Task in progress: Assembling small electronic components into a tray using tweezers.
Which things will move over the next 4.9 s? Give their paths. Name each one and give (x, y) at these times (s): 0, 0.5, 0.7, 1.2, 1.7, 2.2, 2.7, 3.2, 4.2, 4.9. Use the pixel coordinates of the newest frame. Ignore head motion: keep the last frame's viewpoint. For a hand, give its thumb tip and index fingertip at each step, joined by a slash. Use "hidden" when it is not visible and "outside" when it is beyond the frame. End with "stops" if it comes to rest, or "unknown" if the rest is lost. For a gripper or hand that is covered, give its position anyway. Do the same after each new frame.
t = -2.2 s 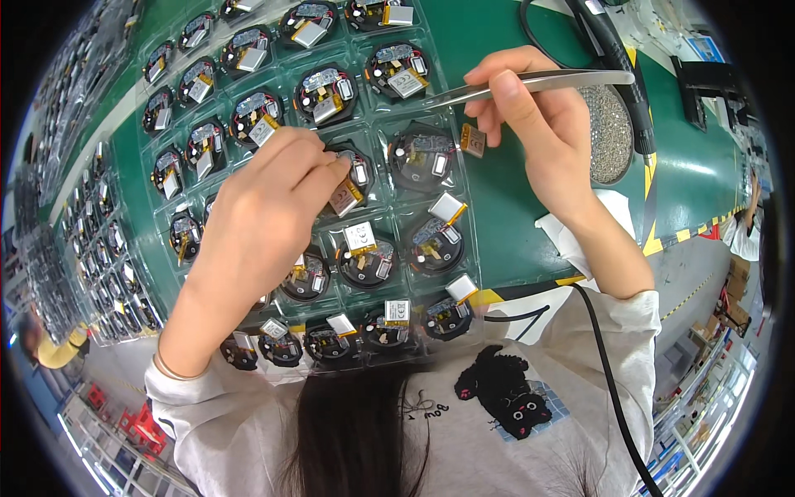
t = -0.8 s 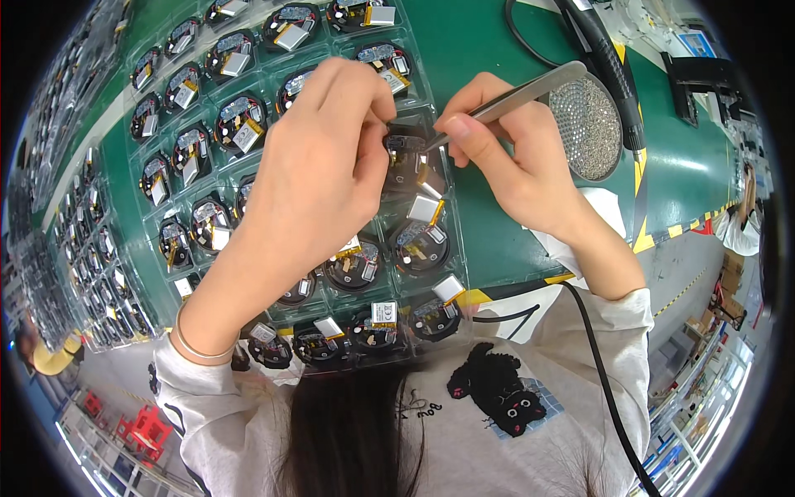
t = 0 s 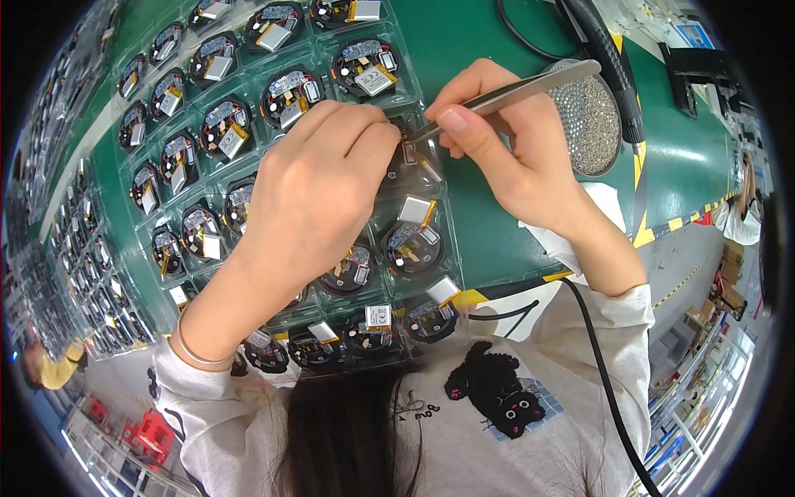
metal tweezers: (503, 97) (503, 96) (507, 106) (507, 90) (512, 72) outside outside (456, 17) (375, 378) (290, 357)
clear plastic tray of modules: (237, 166) (237, 166) (237, 166) (237, 166) (237, 166) (237, 166) (238, 162) (225, 173) (220, 187) (228, 169)
round black module with battery: hidden hidden hidden hidden hidden (298, 193) (285, 172) (258, 194) (280, 229) (306, 182)
round black module with battery: (400, 159) (401, 159) (408, 154) (410, 150) (404, 151) (382, 158) (370, 142) (336, 155) (350, 218) (375, 167)
round black module with battery: (268, 303) (268, 303) (268, 303) (268, 303) (268, 303) (268, 303) (229, 285) (213, 304) (228, 398) (258, 305)
round black module with battery: (347, 268) (347, 268) (347, 268) (347, 268) (347, 268) (347, 268) (340, 264) (325, 272) (314, 316) (307, 274)
round black module with battery: (412, 247) (412, 247) (412, 247) (412, 247) (412, 247) (412, 247) (409, 244) (391, 255) (355, 332) (353, 272)
round black module with battery: (430, 319) (430, 319) (430, 319) (430, 319) (430, 319) (430, 319) (429, 317) (422, 323) (403, 343) hidden
left hand: (370, 159)/(385, 133) (371, 168)/(383, 140) (374, 169)/(389, 135) (373, 166)/(393, 130) (374, 166)/(399, 141) (319, 41)/(336, 26) (98, 228)/(93, 207) (104, 303)/(87, 279) (151, 348)/(119, 331) (237, 327)/(217, 320)
right hand: (441, 114)/(437, 121) (430, 118)/(431, 117) (431, 124)/(436, 119) (444, 109)/(440, 118) (463, 75)/(446, 82) outside outside outside (311, 387)/(291, 267) (265, 353)/(256, 338)

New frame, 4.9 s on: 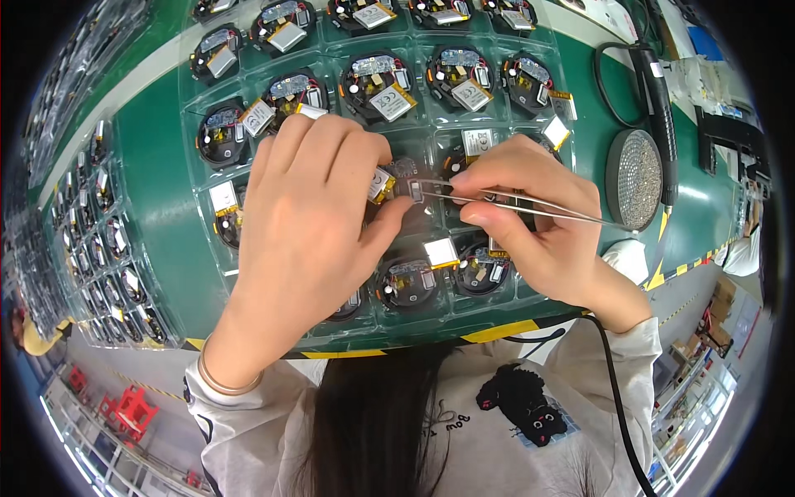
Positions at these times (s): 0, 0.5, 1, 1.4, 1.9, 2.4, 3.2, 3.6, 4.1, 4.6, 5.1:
metal tweezers: (528, 205) (527, 202) (536, 205) (538, 207) (540, 198) (544, 198) (663, 187) (620, 200) (620, 193) (616, 190) (613, 191)
round black module with battery: (395, 189) (405, 199) (409, 198) (413, 201) (420, 198) (424, 193) hidden hidden hidden hidden hidden
round black module with battery: (462, 159) (462, 159) (462, 159) (462, 159) (462, 159) (462, 159) (492, 188) (491, 180) stops
left hand: (379, 198)/(378, 158) (410, 217)/(421, 181) (388, 201)/(411, 169) (391, 193)/(418, 159) (395, 216)/(415, 179) (402, 211)/(422, 178) (516, 186)/(554, 155) (510, 193)/(536, 167) (543, 227)/(556, 203) (514, 190)/(537, 172) (505, 206)/(532, 181)
right hand: (462, 217)/(458, 185) (467, 207)/(465, 184) (475, 209)/(474, 190) (472, 207)/(477, 195) (483, 199)/(483, 190) (487, 199)/(483, 186) (640, 184)/(614, 169) (576, 199)/(576, 185) (575, 188)/(573, 180) stops

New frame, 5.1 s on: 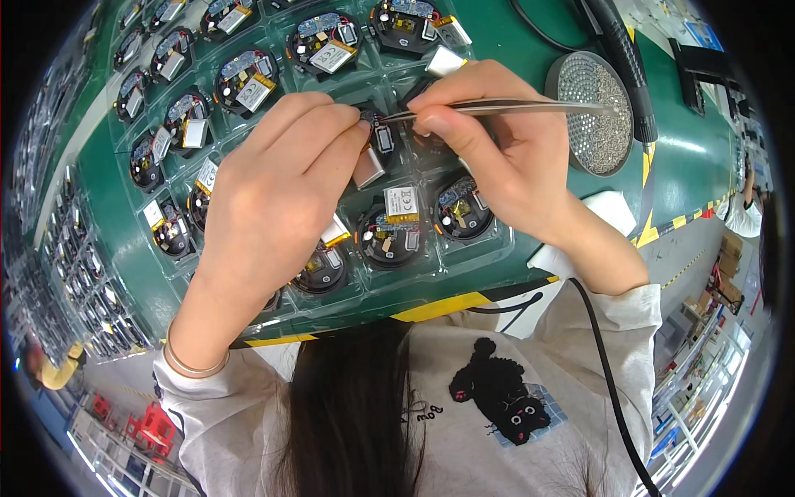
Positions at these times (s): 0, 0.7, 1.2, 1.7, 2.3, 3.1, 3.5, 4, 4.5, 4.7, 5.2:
metal tweezers: (494, 107) (545, 74) (609, 54) (592, 92) (618, 72) (580, 55) (592, 80) (600, 55) (608, 143) (619, 179) (597, 163)
round black module with battery: (370, 139) (385, 133) hidden hidden hidden hidden hidden hidden hidden (380, 150) (380, 150)
round black module with battery: (425, 106) (425, 106) (461, 120) (469, 115) (475, 109) (460, 109) (466, 108) (464, 112) (466, 128) (453, 127) (453, 127)
left hand: (335, 167)/(352, 128) (360, 159)/(380, 116) (455, 99)/(473, 73) (458, 95)/(476, 65) (457, 85)/(486, 61) (459, 120)/(478, 80) (467, 124)/(483, 87) (469, 126)/(487, 97) (484, 167)/(498, 143) (479, 223)/(492, 213) (478, 225)/(502, 213)
right hand: (421, 118)/(416, 116) (500, 78)/(476, 64) (587, 50)/(527, 5) (577, 135)/(507, 56) (618, 79)/(535, 52) (533, 75)/(527, 69) (533, 83)/(535, 78) (560, 61)/(547, 60) (601, 161)/(549, 119) (608, 210)/(540, 144) (547, 201)/(542, 197)

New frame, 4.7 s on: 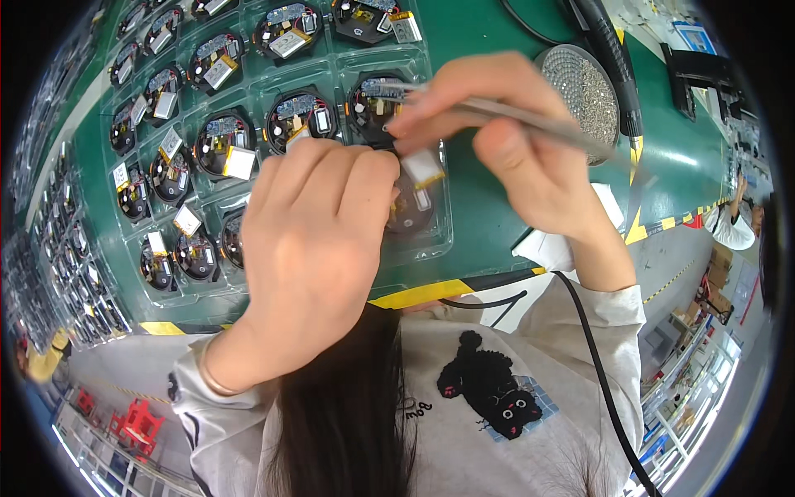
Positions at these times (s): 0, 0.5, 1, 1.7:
metal tweezers: (522, 118) (523, 129) (519, 126) (515, 146)
left hand: (374, 191)/(377, 174) (374, 194)/(389, 175) (396, 215)/(405, 171) (396, 222)/(406, 188)
right hand: (489, 144)/(424, 89) (455, 170)/(452, 166) (461, 166)/(454, 162) (455, 182)/(458, 177)

